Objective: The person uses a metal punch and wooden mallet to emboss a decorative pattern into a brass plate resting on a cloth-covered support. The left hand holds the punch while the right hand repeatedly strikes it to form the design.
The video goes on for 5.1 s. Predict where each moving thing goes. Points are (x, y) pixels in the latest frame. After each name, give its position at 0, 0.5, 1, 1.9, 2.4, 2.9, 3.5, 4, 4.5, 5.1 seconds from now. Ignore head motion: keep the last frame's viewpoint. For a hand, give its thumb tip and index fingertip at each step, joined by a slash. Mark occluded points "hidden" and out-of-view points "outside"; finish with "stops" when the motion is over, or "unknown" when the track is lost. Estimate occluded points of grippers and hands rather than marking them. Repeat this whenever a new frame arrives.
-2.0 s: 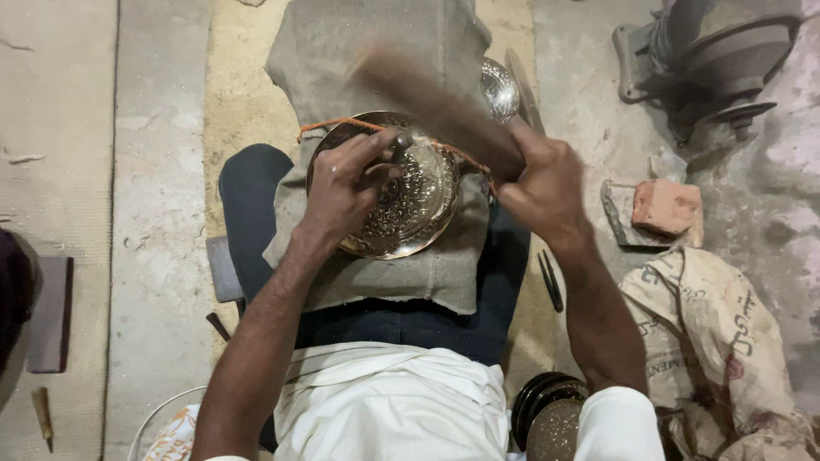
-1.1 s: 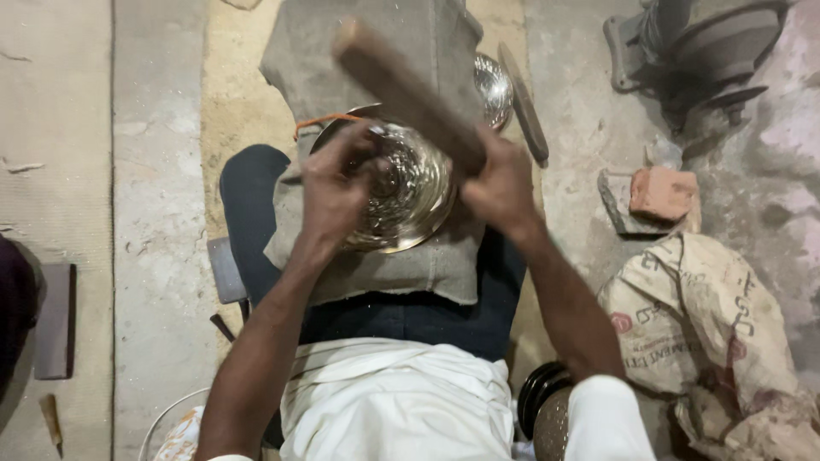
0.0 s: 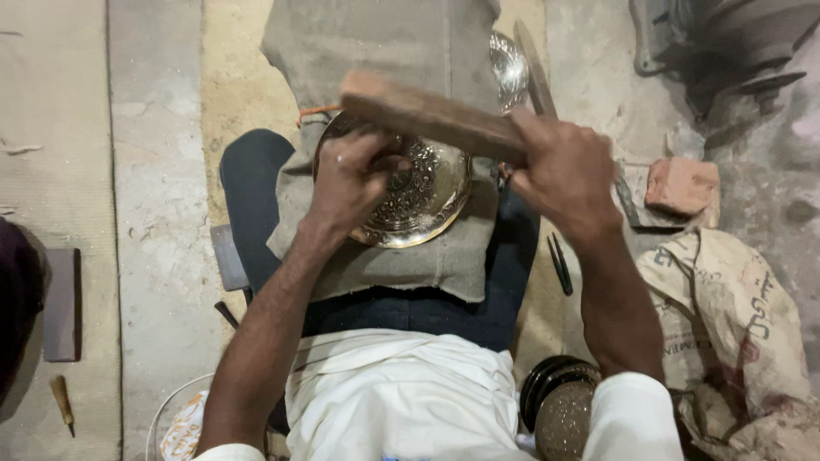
wooden mallet stick: (464, 129) (461, 124) (472, 111) (481, 107) (500, 222) (527, 228) (557, 201) (497, 205) (534, 205) (530, 210)
metal punch: (388, 147) (391, 146) (398, 138) (404, 133) (427, 145) (436, 145) (424, 141) stops
left hand: (396, 149)/(404, 144) (391, 144)/(404, 128) (390, 147)/(412, 119) (398, 153)/(404, 122) (416, 156)/(438, 141) (415, 157)/(441, 143) (418, 153)/(443, 128) (420, 158)/(443, 135) (419, 154)/(442, 134) (420, 158)/(445, 127)
right hand: (516, 141)/(520, 132) (511, 135)/(515, 124) (534, 136)/(520, 119) (527, 157)/(511, 125) (493, 267)/(492, 250) (494, 270)/(506, 244) (526, 259)/(534, 233) (495, 272)/(513, 263) (522, 263)/(526, 236) (509, 266)/(515, 232)

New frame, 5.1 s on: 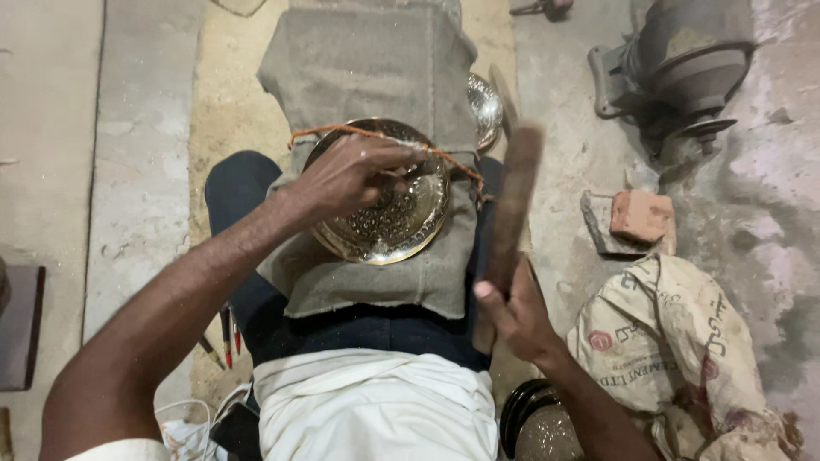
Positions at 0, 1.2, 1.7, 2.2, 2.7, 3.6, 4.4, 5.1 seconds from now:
wooden mallet stick: (506, 233) (440, 60) (489, 146) (469, 165) (473, 167) (465, 167) (478, 169) (435, 85)
metal punch: (409, 166) (376, 164) (406, 167) (416, 166) (412, 162) (406, 164) (409, 163) (379, 156)
left hand: (403, 183)/(427, 155) (393, 195)/(387, 168) (396, 182)/(421, 160) (405, 181)/(432, 162) (402, 180)/(415, 162) (404, 183)/(415, 164) (403, 181)/(423, 155) (379, 178)/(389, 143)
right hand: (487, 287)/(492, 255) (443, 141)/(486, 86) (485, 204)/(513, 165) (484, 219)/(503, 174) (494, 215)/(507, 172) (499, 225)/(498, 170) (487, 213)/(506, 164) (439, 155)/(462, 122)

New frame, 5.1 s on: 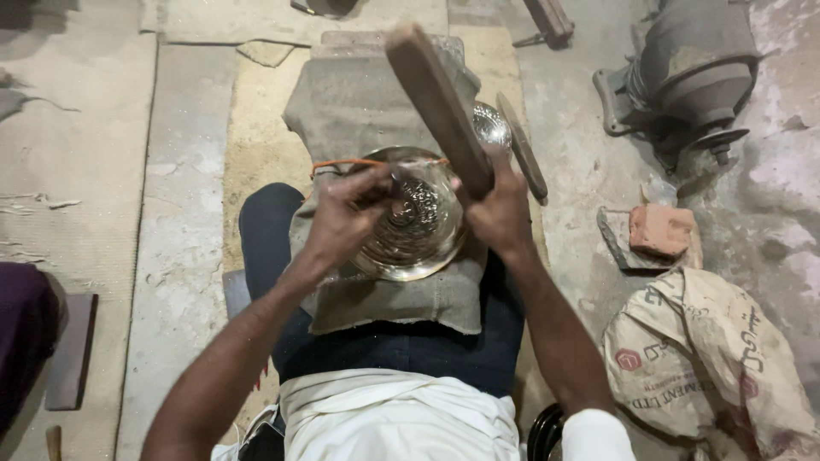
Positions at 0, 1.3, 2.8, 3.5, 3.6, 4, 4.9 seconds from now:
wooden mallet stick: (443, 115) (455, 181) (459, 184) (474, 167) (465, 195) (493, 284) (498, 273)
metal punch: (393, 183) (400, 193) (398, 188) (411, 183) (401, 190) (426, 195) (422, 189)
left hand: (394, 203)/(402, 170) (406, 201)/(417, 182) (405, 198)/(411, 181) (406, 203)/(416, 177) (407, 202)/(419, 182) (419, 210)/(442, 194) (418, 206)/(442, 186)
right hand: (450, 179)/(471, 147) (495, 211)/(487, 179) (515, 219)/(502, 180) (517, 220)/(504, 192) (510, 244)/(505, 209) (481, 318)/(484, 301) (489, 297)/(496, 283)

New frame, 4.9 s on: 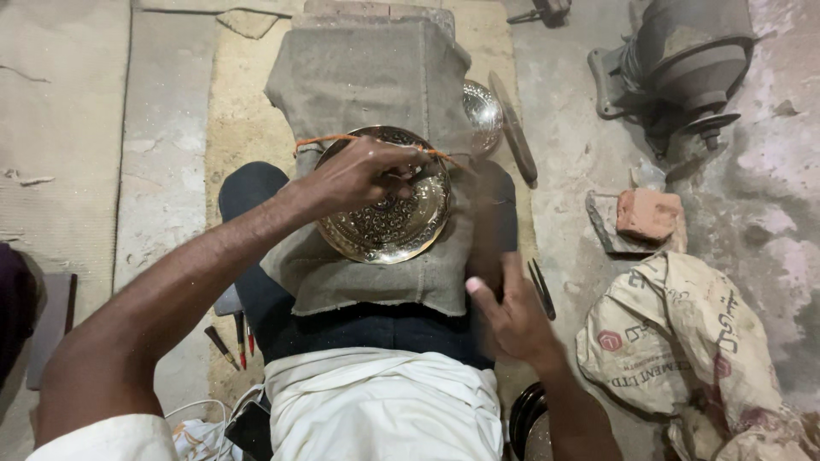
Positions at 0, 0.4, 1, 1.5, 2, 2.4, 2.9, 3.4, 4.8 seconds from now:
wooden mallet stick: (487, 256) (484, 250) (476, 254) (497, 248) (472, 250) (468, 158) (455, 63) (458, 96) (456, 178)
metal punch: (411, 170) (412, 170) (414, 172) (416, 173) (413, 173) (406, 159) (397, 207) (389, 201) (388, 173)
embossed brass plate: (382, 195) (382, 195) (382, 195) (382, 195) (382, 195) (382, 195) (398, 193) (397, 194) (382, 198)
left hand: (407, 188)/(431, 167) (410, 183)/(433, 166) (409, 182)/(432, 171) (414, 187)/(435, 169) (409, 181)/(436, 172) (403, 177)/(419, 154) (412, 224)/(410, 193) (409, 220)/(404, 190) (392, 186)/(404, 171)
right hand: (477, 279)/(484, 266) (479, 281)/(488, 272) (476, 288)/(485, 270) (473, 290)/(487, 271) (472, 287)/(479, 271) (453, 219)/(482, 188) (438, 128)/(479, 91) (448, 169)/(473, 136) (483, 215)/(490, 168)

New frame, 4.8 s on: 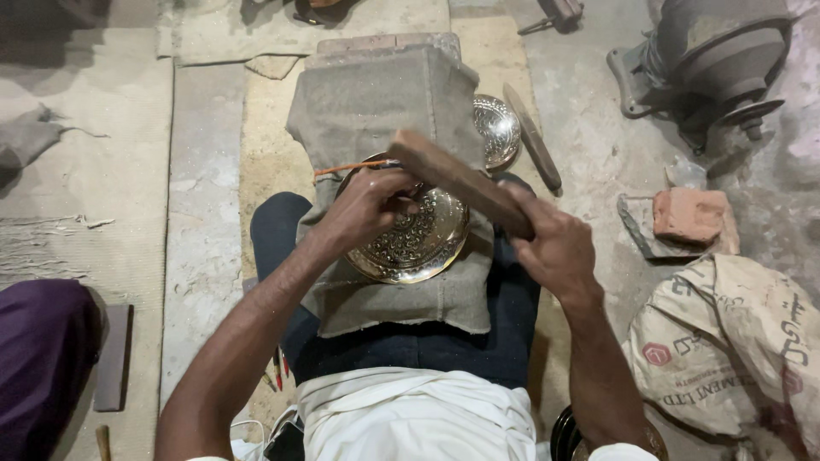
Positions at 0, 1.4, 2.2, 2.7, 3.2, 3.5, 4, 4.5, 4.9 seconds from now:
wooden mallet stick: (477, 192) (480, 164) (467, 185) (450, 168) (430, 155) (475, 165) (421, 155) (479, 165) (491, 167)
metal punch: (409, 192) (418, 182) (396, 190) (380, 206) (380, 199) (381, 205) (384, 195) (385, 207) (392, 202)
left hand: (414, 205)/(424, 190) (407, 200)/(421, 173) (402, 189)/(412, 182) (403, 194)/(394, 185) (402, 196)/(387, 182) (397, 199)/(399, 184) (406, 199)/(395, 186) (406, 200)/(403, 185) (400, 203)/(411, 183)
right hand: (507, 227)/(510, 179) (507, 211)/(506, 161) (522, 228)/(507, 173) (485, 181)/(473, 138) (480, 173)/(481, 144) (486, 177)/(484, 144) (486, 178)/(476, 141) (496, 175)/(491, 148) (509, 175)/(509, 159)

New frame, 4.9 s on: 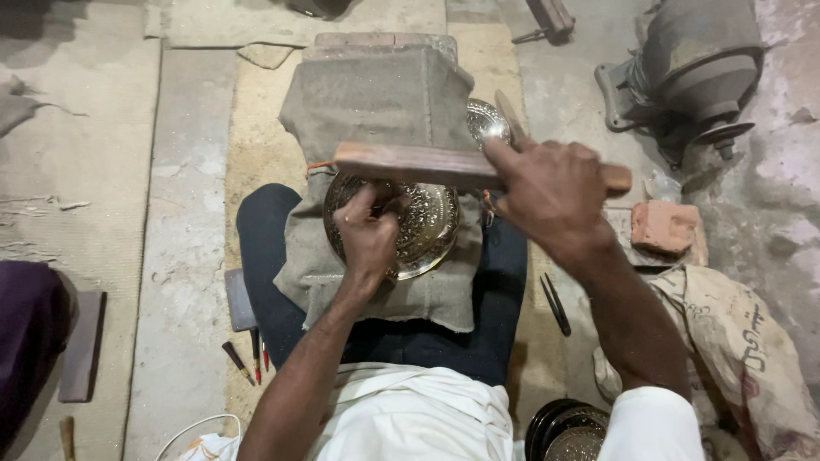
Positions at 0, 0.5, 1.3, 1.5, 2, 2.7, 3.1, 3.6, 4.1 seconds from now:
wooden mallet stick: (480, 170) (472, 162) (508, 183) (511, 187) (510, 185) (510, 214) (503, 221) (503, 230) (509, 272)
metal punch: (382, 200) (391, 187) (387, 196) (391, 197) (406, 187) (408, 197) (411, 198) (419, 200) (430, 209)
left hand: (389, 201)/(402, 182) (387, 201)/(398, 174) (402, 199)/(403, 186) (403, 202)/(407, 182) (404, 200)/(412, 179) (409, 204)/(421, 192) (408, 211)/(423, 194) (412, 212)/(433, 199) (418, 217)/(440, 207)
right hand: (498, 180)/(498, 164) (523, 189)/(513, 163) (543, 200)/(530, 180) (550, 207)/(535, 184) (550, 222)/(549, 195) (539, 233)/(544, 220) (524, 252)/(536, 238) (498, 270)/(520, 249) (487, 308)/(521, 265)

